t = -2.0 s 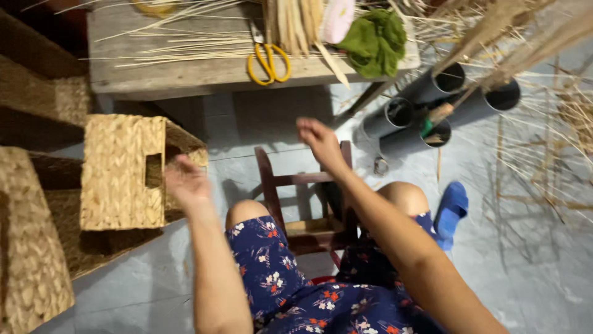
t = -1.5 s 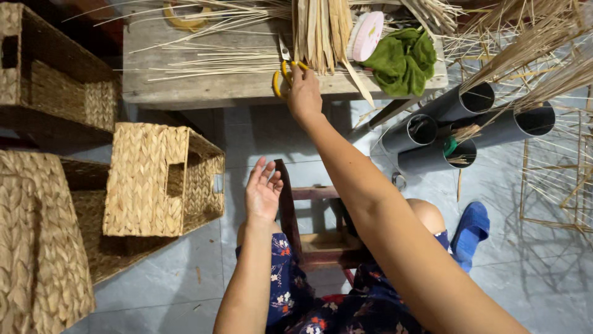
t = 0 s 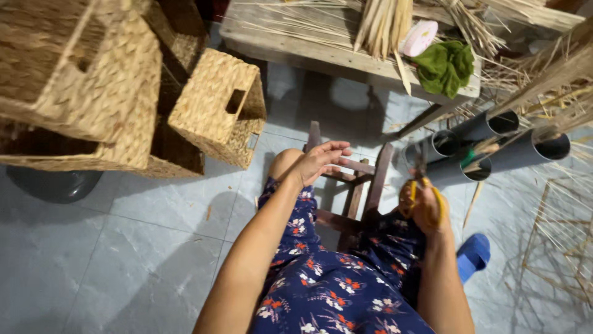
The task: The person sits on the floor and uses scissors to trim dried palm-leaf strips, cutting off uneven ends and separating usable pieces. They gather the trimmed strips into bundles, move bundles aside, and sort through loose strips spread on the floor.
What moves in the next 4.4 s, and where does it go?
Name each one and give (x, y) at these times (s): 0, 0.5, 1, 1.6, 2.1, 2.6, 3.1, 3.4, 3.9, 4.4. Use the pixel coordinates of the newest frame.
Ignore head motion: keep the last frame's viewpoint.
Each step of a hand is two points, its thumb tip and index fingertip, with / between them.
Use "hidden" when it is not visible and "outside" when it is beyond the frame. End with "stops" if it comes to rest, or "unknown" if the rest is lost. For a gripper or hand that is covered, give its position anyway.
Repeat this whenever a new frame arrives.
yellow-handled scissors: (422, 186) (399, 154) (388, 158) (404, 180) outside outside outside outside outside outside
left hand: (342, 149)/(351, 143) (368, 140)/(374, 142) (370, 143)/(385, 150) (374, 138)/(382, 148) (477, 129)/(478, 140) outside outside outside outside outside
right hand: (426, 178)/(409, 166) (393, 142)/(396, 132) (383, 146)/(389, 139) (400, 165)/(399, 166) outside outside outside outside outside outside

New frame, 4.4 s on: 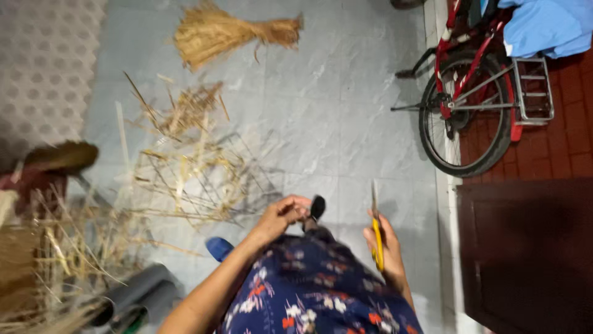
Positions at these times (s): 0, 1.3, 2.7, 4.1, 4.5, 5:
yellow-handled scissors: (376, 227) (379, 46) outside outside outside outside
left hand: (301, 208)/(308, 201) (307, 49)/(309, 48) outside outside outside outside
right hand: (365, 230)/(371, 211) (372, 50)/(368, 44) outside outside outside outside

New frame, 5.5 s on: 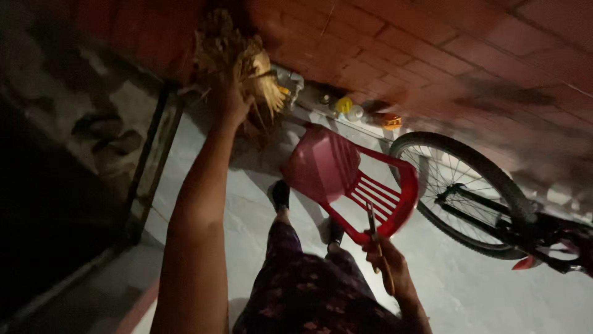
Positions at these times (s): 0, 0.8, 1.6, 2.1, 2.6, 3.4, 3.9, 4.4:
yellow-handled scissors: (378, 247) (364, 246) (382, 273) outside hidden hidden outside outside
tied bundle of dried leaf strips: (233, 79) (235, 95) (192, 116) (357, 144) outside outside outside outside
left hand: (259, 91)/(238, 47) (233, 72)/(229, 47) (202, 135)/(179, 111) outside outside outside outside outside
right hand: (372, 252)/(369, 236) (357, 250)/(359, 233) (371, 278)/(378, 254) outside outside outside outside outside

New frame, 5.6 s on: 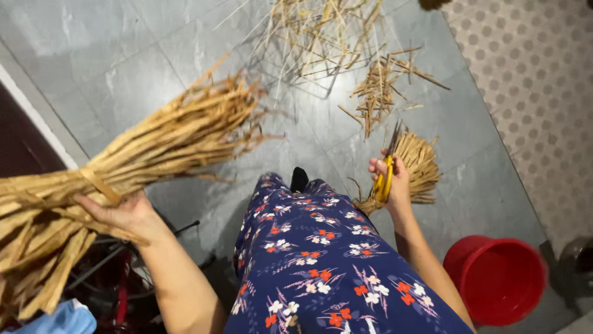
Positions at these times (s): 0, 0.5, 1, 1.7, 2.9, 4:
yellow-handled scissors: (386, 169) (362, 118) (350, 105) (347, 106) (411, 62) (413, 31)
tied bundle of dried leaf strips: (116, 176) (195, 131) (220, 107) stops
left hand: (71, 199)/(72, 179) (132, 139)/(152, 148) (140, 80)/(146, 83) (173, 84)/(176, 86) (254, 20)/(254, 21) (249, 34)/(249, 32)
right hand: (380, 162)/(383, 153) (355, 114)/(358, 107) (343, 98)/(349, 93) (341, 97)/(349, 93) (406, 50)/(410, 50) (408, 18)/(411, 19)

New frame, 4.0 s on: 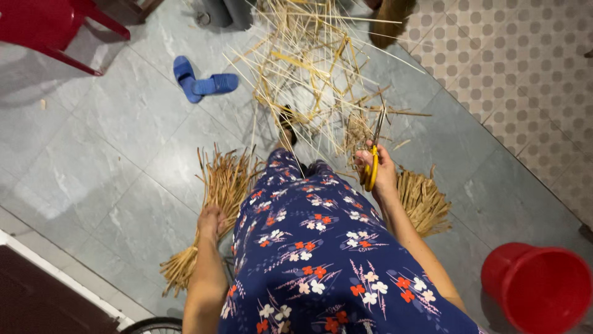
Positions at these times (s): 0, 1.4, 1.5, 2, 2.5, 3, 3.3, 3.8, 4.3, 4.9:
yellow-handled scissors: (372, 156) (383, 160) (384, 163) (384, 172) (369, 187) (367, 207) (376, 229) outside outside outside
left hand: (219, 198)/(218, 193) (238, 164)/(237, 162) (238, 166)/(236, 164) (237, 156)/(235, 154) (231, 127)/(229, 123) (241, 117)/(241, 116) (283, 114)/(285, 110) (331, 207)/(330, 200) (378, 285)/(379, 277) (432, 313)/(430, 305)
right hand: (363, 150)/(367, 140) (375, 153)/(379, 144) (375, 153)/(380, 144) (379, 162)/(384, 156) (366, 174)/(372, 170) (369, 192)/(377, 190) (379, 215)/(385, 213) outside/(368, 329) outside outside

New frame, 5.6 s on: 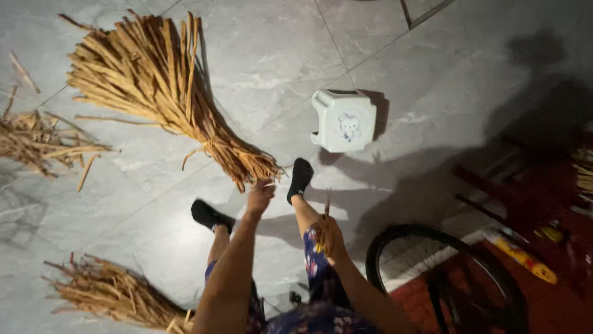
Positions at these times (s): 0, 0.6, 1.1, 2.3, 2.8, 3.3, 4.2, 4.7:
yellow-handled scissors: (324, 227) (320, 193) (301, 201) (135, 284) (27, 315) (41, 296) (33, 291) (22, 319)
small pale plastic stool: (345, 121) (345, 117) (327, 124) (117, 304) (88, 312) (117, 276) (111, 262) hidden
left hand: (283, 171)/(280, 164) (338, 137)/(309, 117) (318, 147)/(300, 136) (128, 320)/(139, 318) (92, 317)/(101, 320) (125, 281)/(128, 281) (96, 264)/(99, 252) outside
right hand: (319, 200)/(310, 199) (324, 172)/(316, 167) (310, 184)/(299, 178) (114, 281)/(123, 273) (18, 321)/(30, 309) (48, 307)/(49, 296) (36, 295)/(28, 290) (35, 315)/(20, 320)

